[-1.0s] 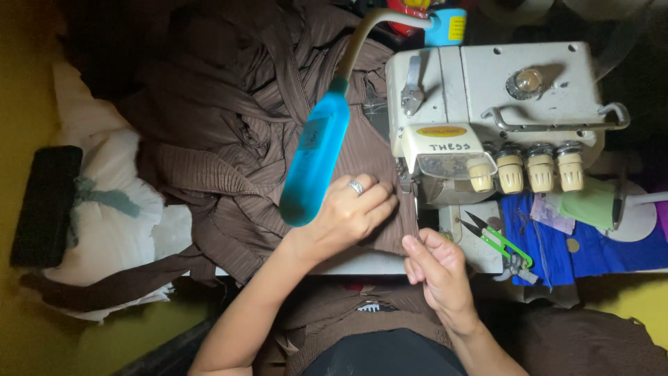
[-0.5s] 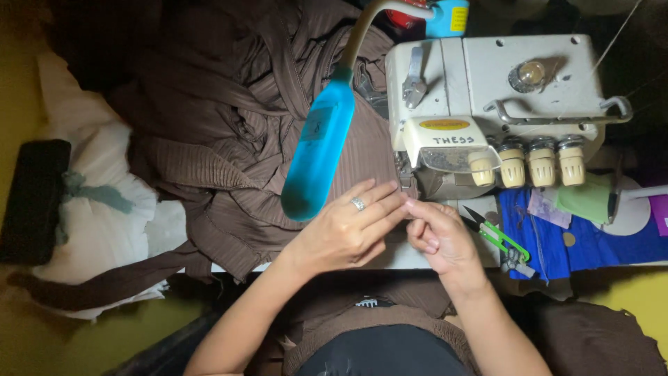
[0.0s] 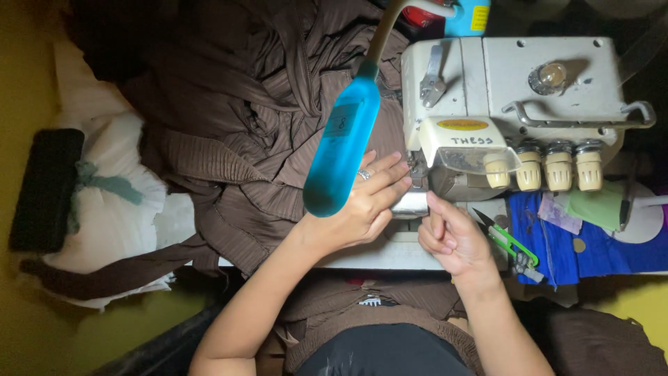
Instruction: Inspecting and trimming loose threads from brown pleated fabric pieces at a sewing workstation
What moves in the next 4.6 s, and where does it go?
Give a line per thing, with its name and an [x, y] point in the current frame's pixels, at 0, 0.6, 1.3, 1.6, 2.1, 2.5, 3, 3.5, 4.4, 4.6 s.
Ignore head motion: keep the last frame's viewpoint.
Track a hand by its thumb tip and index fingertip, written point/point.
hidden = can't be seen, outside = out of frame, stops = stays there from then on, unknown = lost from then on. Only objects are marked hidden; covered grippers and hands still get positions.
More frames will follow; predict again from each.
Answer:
brown pleated fabric piece: [376, 146] [307, 216] [349, 216] [351, 209] [375, 232] [373, 213] [373, 242] [371, 260] [381, 240] [377, 236]
left hand: [389, 203]/[410, 182] [402, 194]/[393, 187] [417, 228]/[420, 188] [415, 230]/[423, 186] [341, 309]/[339, 285] [256, 306]/[261, 300] outside/[320, 363] outside/[315, 374] [338, 261]/[340, 258] [351, 243]/[361, 239]
right hand: [434, 196]/[431, 235] [382, 250]/[381, 242] [401, 269]/[396, 261] [397, 271]/[394, 262] [385, 278]/[376, 265] [391, 332]/[391, 316] [402, 307]/[396, 310] outside/[343, 375] [429, 286]/[432, 281] [420, 289]/[422, 281]

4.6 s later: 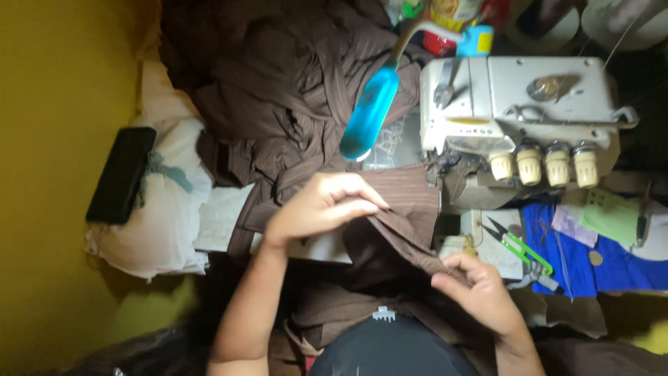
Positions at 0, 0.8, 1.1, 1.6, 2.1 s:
brown pleated fabric piece: [397, 219] [403, 198] [399, 199] [403, 203] [401, 211]
left hand: [375, 209]/[384, 208] [410, 219]/[421, 210] [427, 246]/[429, 226] [398, 210]/[402, 211] [397, 235]/[401, 228]
right hand: [435, 279]/[437, 272] [430, 233]/[433, 232] [423, 237]/[425, 224] [447, 278]/[442, 260] [466, 281]/[466, 270]

